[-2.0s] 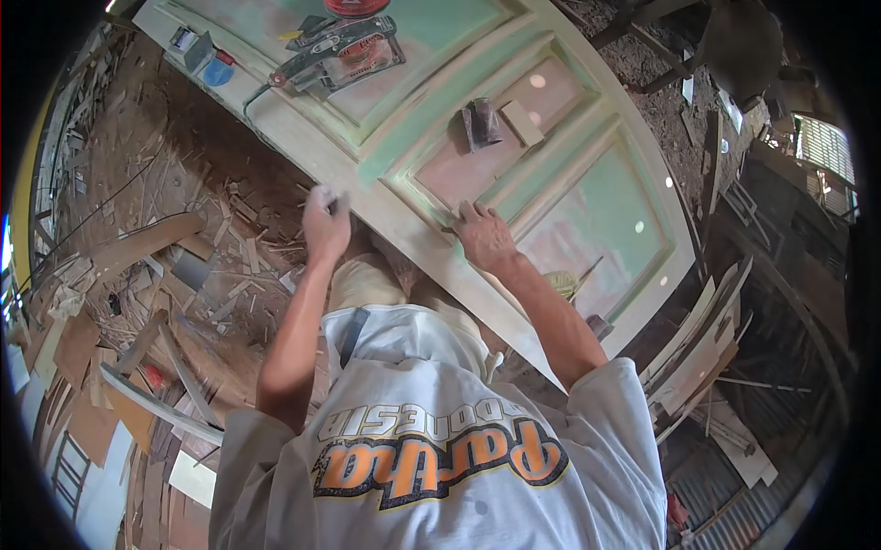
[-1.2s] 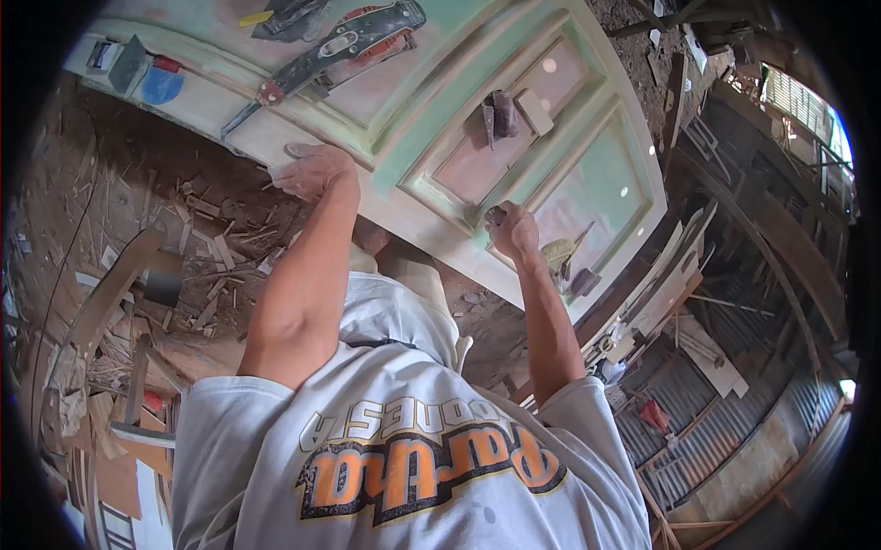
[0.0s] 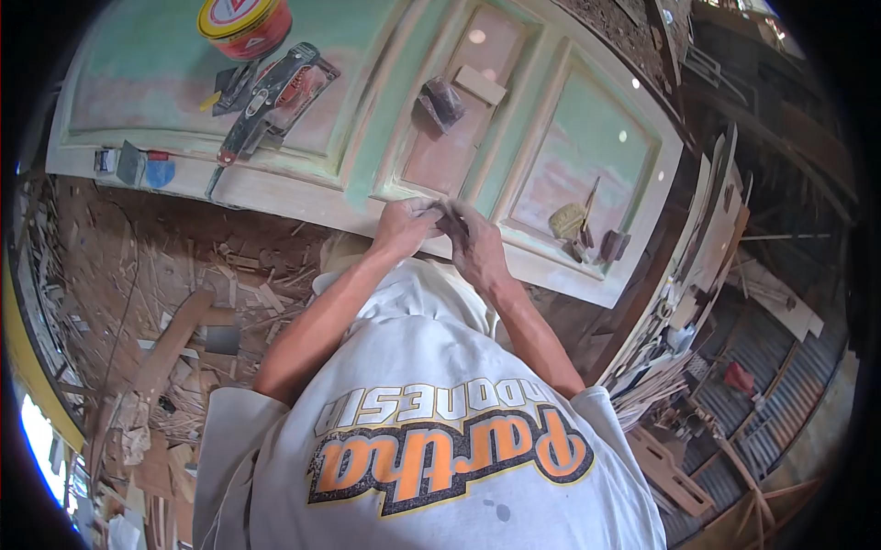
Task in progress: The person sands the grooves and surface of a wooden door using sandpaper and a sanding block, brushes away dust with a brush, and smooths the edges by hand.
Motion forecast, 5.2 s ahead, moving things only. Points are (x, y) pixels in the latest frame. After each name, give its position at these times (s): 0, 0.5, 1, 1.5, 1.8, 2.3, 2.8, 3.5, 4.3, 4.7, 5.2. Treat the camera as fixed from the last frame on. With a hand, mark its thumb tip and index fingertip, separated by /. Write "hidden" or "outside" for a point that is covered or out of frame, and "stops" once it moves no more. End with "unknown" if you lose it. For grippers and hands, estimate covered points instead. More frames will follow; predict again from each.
small folded sandpaper: (443, 212) (442, 241) (515, 234) (503, 221) (511, 216) (498, 224) (502, 220) (506, 224) (523, 250) (522, 274) (517, 283)
left hand: (441, 212)/(446, 209) (433, 226)/(438, 231) (390, 197)/(383, 196) (374, 197)/(368, 194) (366, 197)/(359, 193) (338, 208)/(331, 206) (294, 239)/(291, 232) (280, 266)/(276, 262) (374, 209)/(379, 184) (380, 198)/(383, 188) (383, 193)/(379, 187)
right hand: (456, 225)/(450, 200) (449, 255)/(447, 236) (517, 235)/(516, 233) (503, 229)/(502, 228) (506, 222)/(504, 220) (497, 223)/(497, 224) (510, 228)/(502, 221) (510, 232)/(504, 224) (520, 249)/(520, 239) (518, 274)/(520, 265) (511, 283)/(517, 272)

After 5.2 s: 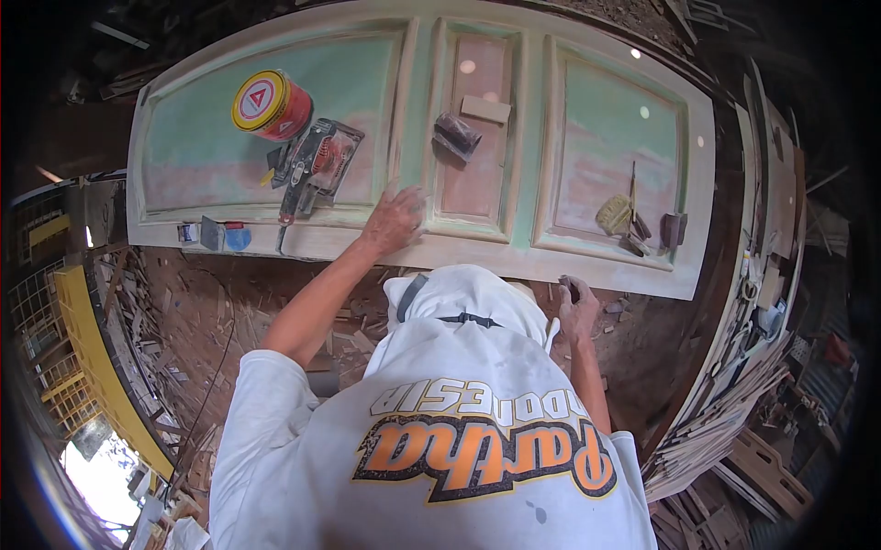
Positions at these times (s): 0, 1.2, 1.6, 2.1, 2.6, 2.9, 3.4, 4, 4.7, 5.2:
small folded sandpaper: (570, 287) (557, 300) (553, 301) (541, 269) (373, 207) (376, 209) (375, 189) (377, 205) (383, 211) (386, 212)
left hand: (421, 226)/(418, 222) (411, 211)/(384, 199) (389, 236)/(380, 211) (387, 240)/(367, 221) (352, 239)/(308, 219) (352, 242)/(311, 219) stops
right hand: (564, 288)/(569, 277) (545, 303)/(555, 284) (547, 304)/(553, 286) (536, 271)/(540, 259) (385, 211)/(374, 205) (381, 218)/(384, 217) (371, 202)/(367, 197) (383, 222)/(387, 220) stops

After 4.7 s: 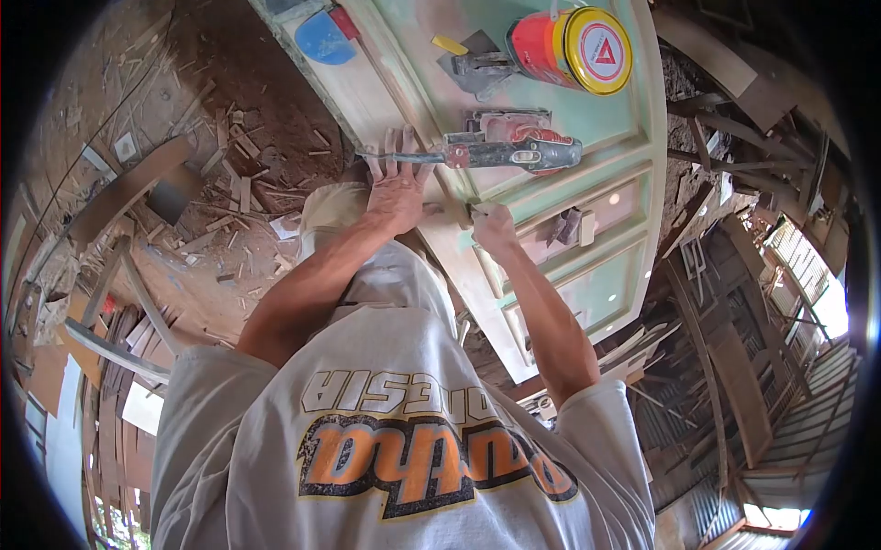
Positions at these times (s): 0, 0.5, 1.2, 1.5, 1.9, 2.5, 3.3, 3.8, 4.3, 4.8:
small folded sandpaper: (476, 209) (476, 210) (466, 212) (479, 196) (491, 202) (463, 192) (414, 238) (352, 253) (304, 248) (280, 243)
red-handled dusting brush: (544, 329) (544, 329) (544, 329) (544, 329) (544, 329) (544, 329) (538, 325) (564, 325) (493, 210) (486, 189)
left hand: (440, 210)/(434, 149) (439, 210)/(437, 147) (469, 213)/(462, 195) (467, 201)/(469, 192) (478, 204)/(481, 201) (450, 191)/(449, 186) (422, 242)/(415, 229) (360, 256)/(351, 254) (311, 252)/(307, 246) (284, 247)/(277, 240)
right hand: (469, 218)/(471, 220) (470, 213)/(472, 218) (467, 262)/(472, 238) (514, 273)/(528, 262) (510, 268)/(531, 263) (505, 269)/(525, 265) (537, 335)/(538, 334) (563, 335)/(567, 330) (484, 205)/(496, 196) (493, 196)/(501, 192)

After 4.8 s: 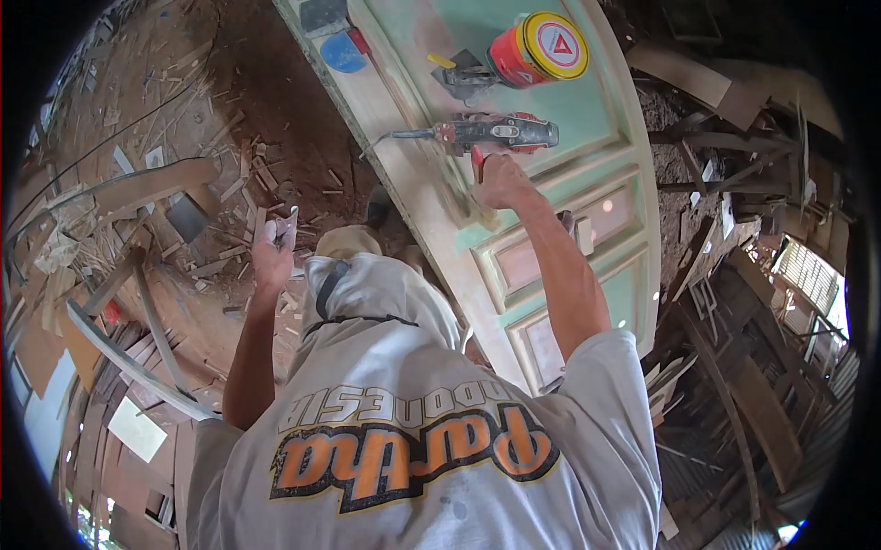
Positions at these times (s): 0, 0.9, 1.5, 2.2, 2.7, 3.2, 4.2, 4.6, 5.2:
small folded sandpaper: (285, 228) (280, 234) (283, 233) (283, 237) (282, 251) (291, 245) (285, 264) (288, 261) (284, 273)
red-handled dusting brush: (476, 176) (481, 191) (477, 190) (472, 188) (469, 183) (480, 184) (483, 210) (487, 213) (560, 171)
left hand: (288, 232)/(283, 227) (285, 237)/(281, 232) (288, 236)/(284, 236) (288, 238)/(283, 233) (290, 255)/(284, 252) (298, 247)/(292, 245) (294, 264)/(290, 263) (295, 262)/(290, 260) (298, 274)/(294, 274)
right hand: (483, 183)/(491, 182) (477, 186)/(484, 189) (477, 187)/(490, 190) (467, 187)/(482, 187) (461, 185)/(479, 184) (493, 187)/(492, 183) (498, 208)/(486, 211) (493, 217)/(483, 215) (556, 177)/(552, 174)

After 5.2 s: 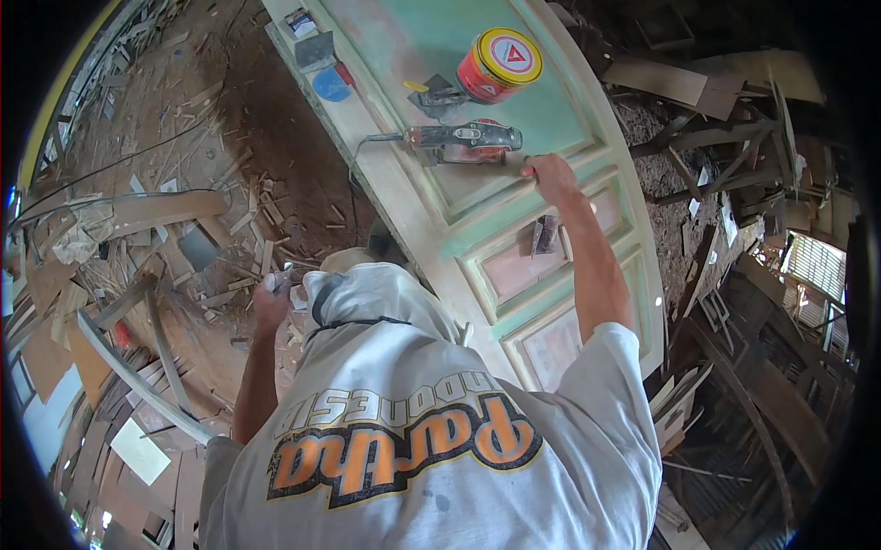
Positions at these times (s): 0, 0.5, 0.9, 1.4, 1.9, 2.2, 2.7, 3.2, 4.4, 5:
small folded sandpaper: (279, 280) (280, 283) (278, 282) (280, 283) (283, 269) (285, 273) (286, 260) (292, 248) (290, 229) (288, 231)
red-handled dusting brush: (530, 170) (465, 207) (467, 209) (453, 173) (453, 171) (454, 171) (456, 189) (446, 187) (472, 184) (459, 197)
left hand: (292, 282)/(288, 283) (290, 283)/(285, 286) (287, 280)/(282, 280) (293, 282)/(286, 289) (291, 269)/(288, 269) (296, 270)/(289, 278) (294, 256)/(288, 260) (301, 249)/(292, 255) (296, 228)/(287, 233) (295, 229)/(287, 236)
right hand: (528, 177)/(524, 175) (470, 214)/(458, 209) (472, 212)/(466, 211) (448, 188)/(454, 187) (437, 180)/(449, 179) (439, 185)/(453, 183) (462, 199)/(465, 192) (457, 203)/(460, 201) (472, 196)/(473, 192) (452, 204)/(458, 206)

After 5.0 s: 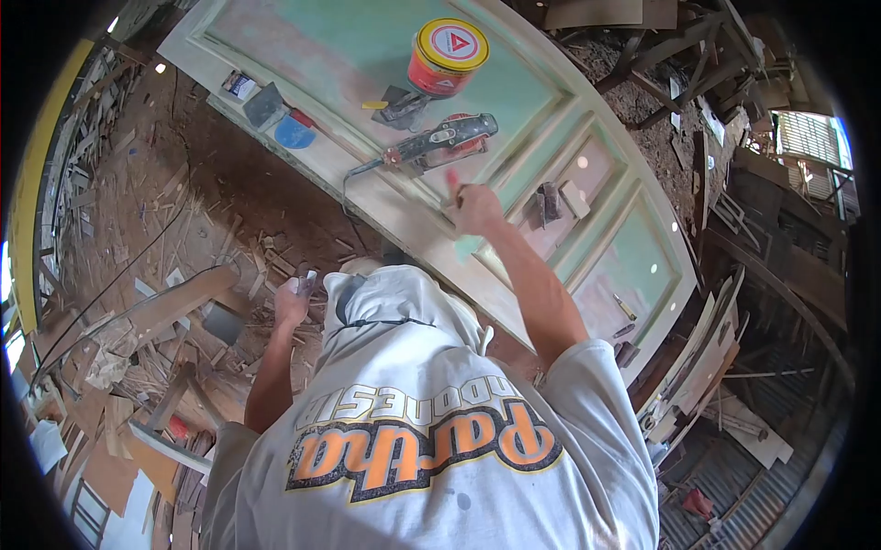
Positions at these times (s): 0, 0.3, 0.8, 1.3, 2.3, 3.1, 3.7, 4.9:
small folded sandpaper: (306, 283) (311, 275) (320, 264) (377, 227) (448, 222) (448, 220) (448, 210) (453, 217)
red-handled dusting brush: (456, 197) (471, 193) (464, 198) (482, 165) (575, 325) (591, 336) (586, 341) (598, 314)
left hand: (312, 280)/(306, 288) (316, 273)/(309, 278) (324, 272)/(317, 269) (375, 236)/(383, 224) (440, 219)/(440, 218) (435, 220)/(434, 220) (439, 216)/(446, 213) (442, 224)/(439, 226)
right hand: (451, 206)/(457, 205) (462, 200)/(475, 195) (463, 204)/(471, 200) (488, 187)/(482, 184) (577, 322)/(578, 320) (589, 332)/(593, 329) (586, 338)/(589, 333) (602, 310)/(600, 309)

